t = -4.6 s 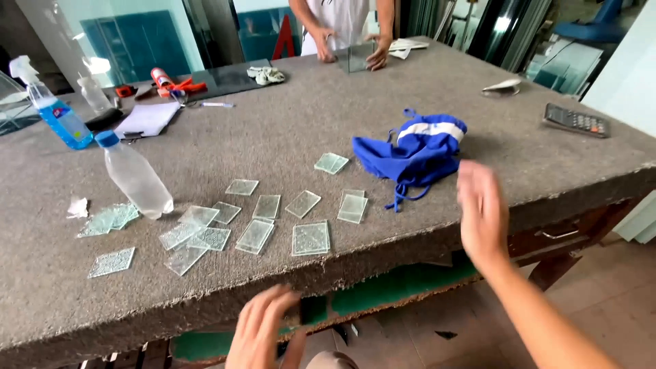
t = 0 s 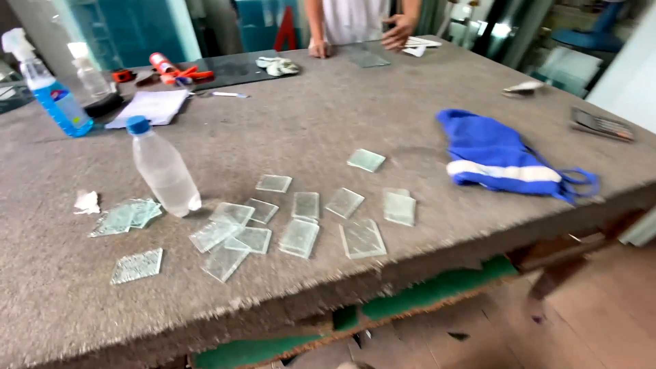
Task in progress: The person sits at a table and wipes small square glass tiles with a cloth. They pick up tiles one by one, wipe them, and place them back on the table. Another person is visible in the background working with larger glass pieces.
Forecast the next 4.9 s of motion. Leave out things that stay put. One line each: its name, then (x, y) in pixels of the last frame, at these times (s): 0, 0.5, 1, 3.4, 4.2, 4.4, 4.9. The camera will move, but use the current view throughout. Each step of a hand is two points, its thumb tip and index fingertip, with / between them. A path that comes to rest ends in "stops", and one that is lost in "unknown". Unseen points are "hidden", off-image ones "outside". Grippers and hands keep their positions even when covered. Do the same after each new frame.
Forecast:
small square glass tile: hidden (246, 89) (239, 119) hidden outside outside outside
grey-green wiping cloth: (278, 66) (278, 66) (278, 66) (474, 339) outside outside outside

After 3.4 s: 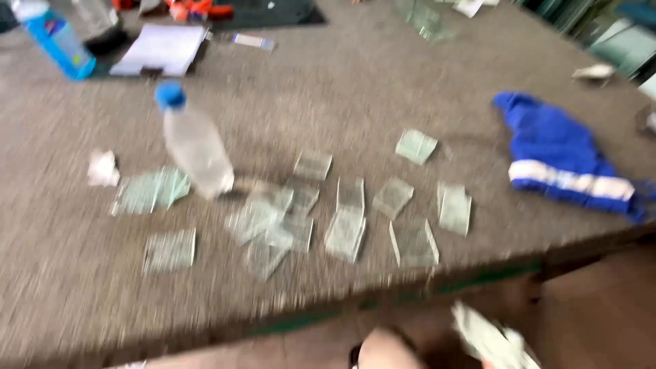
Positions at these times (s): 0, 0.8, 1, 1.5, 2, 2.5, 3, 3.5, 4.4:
grey-green wiping cloth: (494, 338) outside outside outside outside outside outside outside outside
left hand: (388, 358)/outside outside outside outside outside outside outside outside outside
right hand: (493, 300)/(478, 302) outside outside outside outside outside outside outside outside

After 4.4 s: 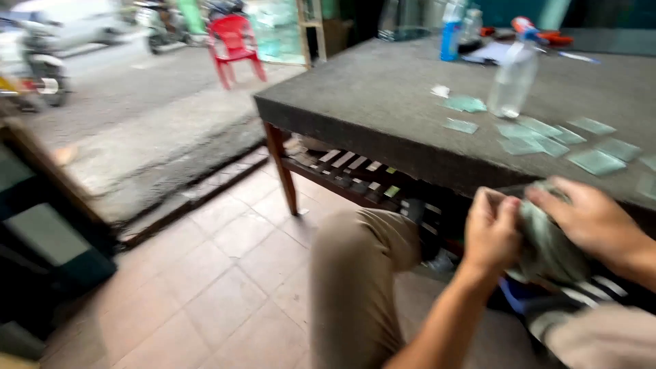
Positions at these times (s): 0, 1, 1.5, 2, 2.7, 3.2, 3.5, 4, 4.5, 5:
small square glass tile: (516, 200) (532, 216) (522, 216) (545, 233) (558, 236) (550, 219) (550, 232) (552, 222) (545, 218) (522, 223)
grey-green wiping cloth: (546, 241) (568, 236) (572, 236) (563, 211) (596, 238) (595, 244) (598, 219) (595, 254) (581, 251) (591, 236)
left hand: (509, 200)/(507, 207) (551, 224)/(554, 224) (529, 210)/(527, 215) (568, 231)/(562, 233) (561, 224)/(558, 225) (556, 222)/(561, 226) (564, 222)/(564, 223) (560, 224)/(558, 232) (549, 219)/(544, 222) (533, 217)/(529, 218)
right hand: (528, 191)/(530, 208) (541, 209)/(550, 217) (550, 208)/(555, 217) (554, 197)/(561, 196) (572, 193)/(570, 202) (553, 211)/(562, 216) (584, 174)/(584, 197) (557, 203)/(561, 215) (557, 210)/(567, 223) (573, 187)/(576, 206)

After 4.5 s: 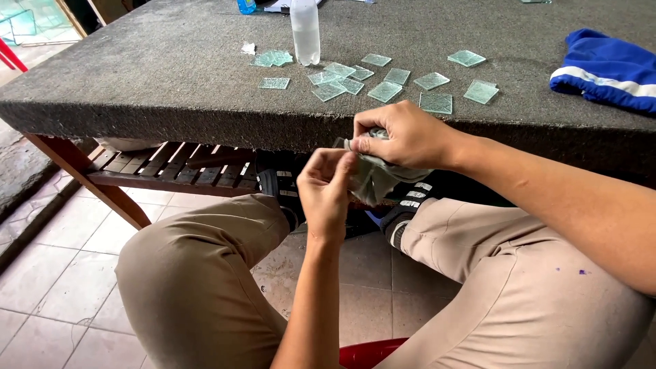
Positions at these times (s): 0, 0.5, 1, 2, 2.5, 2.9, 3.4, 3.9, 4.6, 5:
small square glass tile: (348, 154) (335, 164) (353, 158) (349, 158) (343, 157) (338, 161) (358, 163) (357, 154) (357, 175) (347, 166)
grey-green wiping cloth: (379, 172) (382, 157) (375, 172) (376, 172) (374, 174) (383, 179) (387, 171) (384, 169) (391, 157) (379, 182)
left hand: (351, 153)/(350, 157) (341, 155)/(340, 157) (357, 157)/(356, 160) (360, 157)/(355, 161) (350, 156)/(341, 154) (334, 154)/(334, 157) (366, 161)/(364, 162) (363, 157)/(365, 160) (356, 167)/(345, 167) (347, 157)/(330, 158)
right hand: (353, 144)/(364, 152) (358, 118)/(366, 134) (349, 142)/(361, 152) (353, 145)/(363, 153) (354, 146)/(363, 153) (357, 153)/(367, 155) (354, 143)/(363, 152) (352, 137)/(363, 148) (368, 126)/(374, 135) (354, 151)/(362, 155)

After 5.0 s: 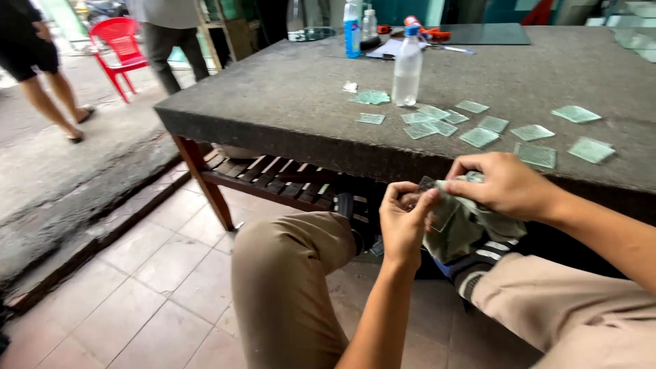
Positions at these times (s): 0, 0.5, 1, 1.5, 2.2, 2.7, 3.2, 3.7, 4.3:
small square glass tile: (435, 201) (441, 193) (421, 190) (421, 188) (446, 196) (433, 190) stops
left hand: (437, 192)/(418, 191) (438, 190)/(426, 196) (422, 188)/(407, 182) (421, 186)/(404, 180) (454, 200)/(454, 202) (439, 188)/(440, 196) (439, 188)/(440, 196) (441, 189)/(440, 197) (444, 190)/(435, 196)

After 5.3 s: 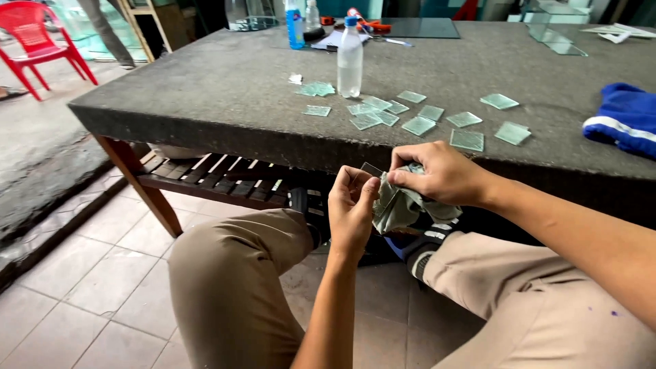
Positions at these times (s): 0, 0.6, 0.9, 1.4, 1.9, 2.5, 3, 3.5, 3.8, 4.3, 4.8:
small square glass tile: (373, 179) (382, 179) (371, 178) (391, 185) (383, 182) (385, 185) (383, 191) (389, 187) (383, 183) (374, 182) (370, 178)
grey-green wiping cloth: (406, 203) (411, 203) (415, 200) (419, 198) (416, 200) (415, 198) (414, 199) (418, 201) (416, 195) (411, 200) (417, 206)
left hand: (379, 177)/(377, 183) (386, 180)/(378, 184) (378, 180)/(376, 183) (397, 187)/(392, 202) (389, 184)/(389, 195) (391, 185)/(387, 200) (382, 180)/(381, 194) (396, 189)/(394, 198) (388, 186)/(385, 192) (377, 176)/(377, 185) (368, 176)/(369, 182)

